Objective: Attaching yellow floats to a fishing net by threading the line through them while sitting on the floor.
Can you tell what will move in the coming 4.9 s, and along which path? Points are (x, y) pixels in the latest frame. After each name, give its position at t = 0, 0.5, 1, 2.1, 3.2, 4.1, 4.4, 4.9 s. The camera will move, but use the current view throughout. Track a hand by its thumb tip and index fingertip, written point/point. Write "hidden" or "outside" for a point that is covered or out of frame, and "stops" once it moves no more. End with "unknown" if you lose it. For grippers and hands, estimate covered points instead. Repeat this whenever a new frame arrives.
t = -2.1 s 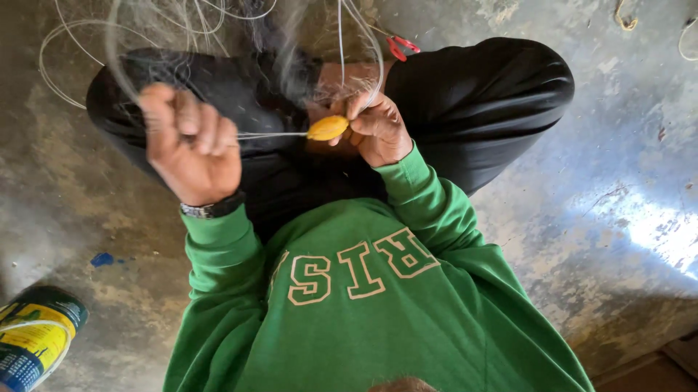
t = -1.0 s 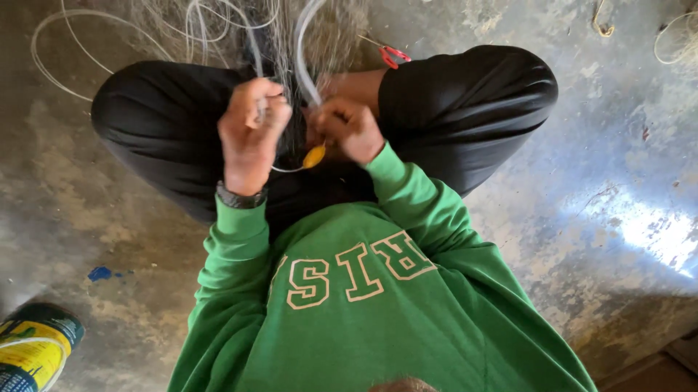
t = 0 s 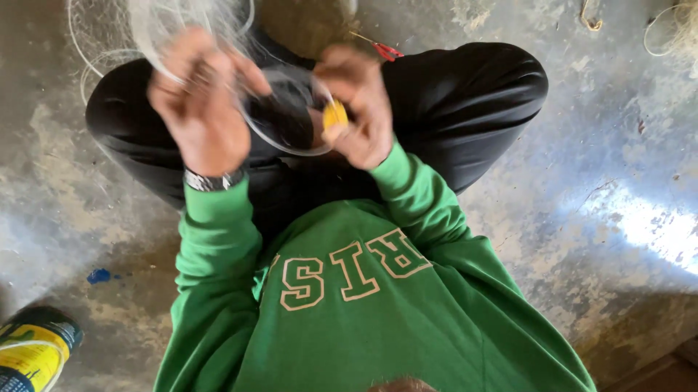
clear mesh fishing net: (185, 22) (194, 21) (164, 2) outside outside stops
white float line: (281, 147) (235, 67) (302, 114) (289, 105) (284, 51) (292, 51) stops
yellow oval float: (335, 117) (269, 11) (354, 74) (334, 69) outside stops
left hand: (221, 56)/(220, 42) outside outside outside (250, 19)/(247, 11) (240, 4)/(259, 9) (250, 10)/(261, 8) (261, 19)/(264, 12)
right hand: (332, 130)/(314, 91) (325, 138)/(329, 138) (297, 77)/(308, 91) (349, 9)/outside (305, 63)/(305, 46) stops

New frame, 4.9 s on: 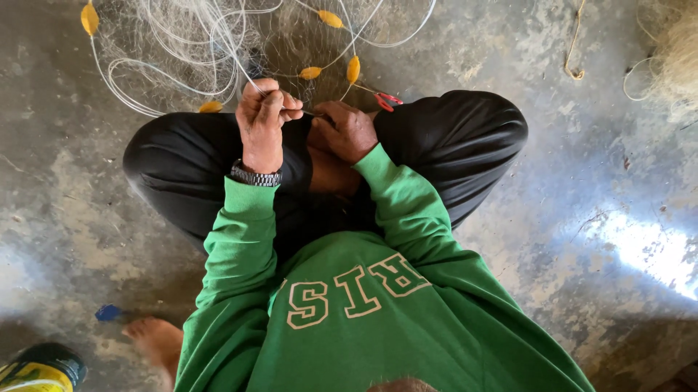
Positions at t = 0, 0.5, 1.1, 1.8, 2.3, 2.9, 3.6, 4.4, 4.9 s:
left hand: (278, 92)/(281, 85) (281, 93)/(281, 88) (258, 81)/(275, 84) (266, 83)/(282, 88) (274, 85)/(276, 82) (281, 93)/(278, 87) (282, 96)/(278, 83) stops

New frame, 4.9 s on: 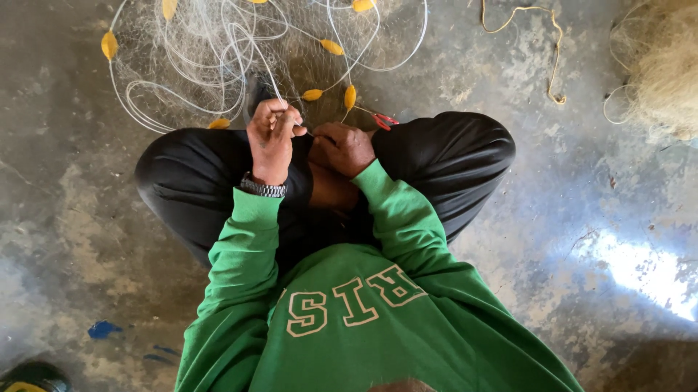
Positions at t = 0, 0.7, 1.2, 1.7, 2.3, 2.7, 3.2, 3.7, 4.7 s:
white float line: (309, 134) (315, 113) (322, 111) (313, 117) stops
left hand: (291, 111)/(289, 109) (314, 128)/(315, 121) (319, 134)/(324, 125) (330, 127)/(333, 130) (330, 125)/(327, 138) stops
right hand: (316, 140)/(314, 134) (327, 138)/(320, 130) (320, 126)/(316, 118) (317, 132)/(314, 128) (320, 133)/(312, 122) (322, 133)/(313, 122) (321, 131)/(316, 129) (321, 131)/(316, 128) (321, 131)/(315, 123)

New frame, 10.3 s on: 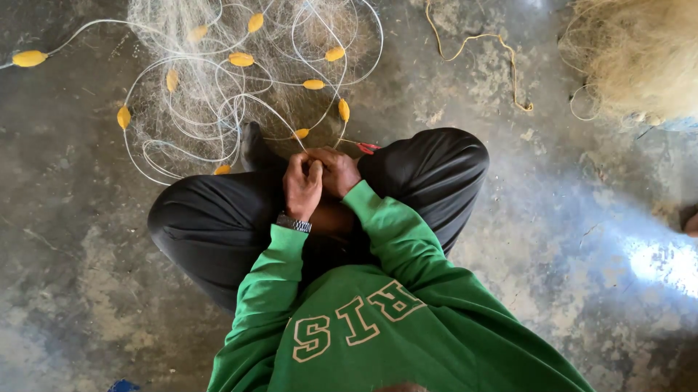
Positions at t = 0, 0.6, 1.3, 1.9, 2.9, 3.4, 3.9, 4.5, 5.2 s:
clear mesh fishing net: (204, 81) (204, 81) (195, 38) (278, 55) (331, 80) (314, 59) (263, 89) stops
white float line: (303, 147) (303, 146) (315, 170) (245, 113) (188, 103) (182, 130) (233, 177) (250, 173) (265, 180)
yellow oval float: (29, 58) (29, 58) (29, 58) (29, 58) (112, 121) (127, 139) (269, 180) (278, 178) (292, 185)
left hand: (315, 160)/(309, 157) (313, 161)/(307, 158) outside (316, 78)/(298, 73) (152, 99)/(163, 103) (219, 135)/(221, 122) (294, 144)/(276, 139) (239, 186)/(239, 173) (260, 182)/(248, 177)
right hand: (310, 163)/(303, 150) (313, 163)/(306, 152) (348, 170)/(334, 168) (341, 145)/(345, 122) (364, 133)/(362, 125) (364, 92)/(372, 80) (284, 172)/(281, 152) (286, 179)/(276, 161) (298, 192)/(297, 177)

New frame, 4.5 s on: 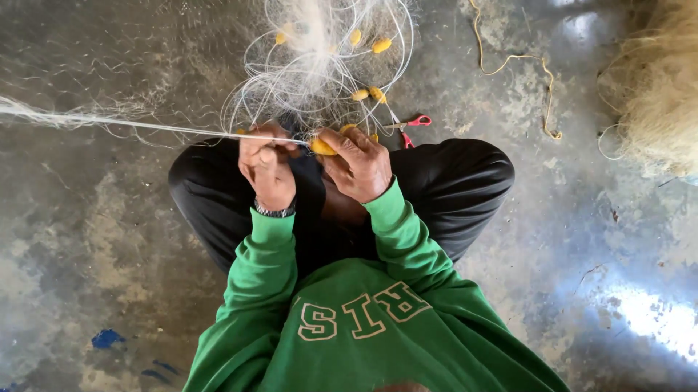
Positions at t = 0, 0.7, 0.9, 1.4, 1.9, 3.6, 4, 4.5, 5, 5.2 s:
clear mesh fishing net: (311, 60) (311, 60) (311, 60) (311, 60) (311, 60) (395, 8) (342, 30) (343, 39) (363, 51) (364, 54)
white float line: (286, 140) (301, 150) (290, 153) (287, 147) (316, 151) (222, 95) (270, 129) (330, 164) (344, 157) (342, 158)
yellow oval float: (323, 146) (334, 156) (334, 159) (334, 153) (271, 149) (112, 120) (207, 113) (281, 152) (280, 152) (286, 147)
left hand: (272, 152)/(273, 139) (296, 150)/(286, 142) (242, 139)/(238, 140) (217, 176)/(232, 131) (256, 145)/(265, 136) (148, 111)/(155, 99) (245, 114)/(248, 106) (315, 152)/(324, 147) (309, 154)/(309, 146) (304, 157)/(293, 140)
right hand: (320, 153)/(315, 133) (330, 168)/(330, 153) (326, 169)/(327, 156) (324, 163)/(325, 151) (351, 155)/(342, 141) (452, 9)/outside (367, 139)/(374, 124) (351, 130)/(336, 135) (398, 125)/(388, 127) (395, 124)/(385, 128)

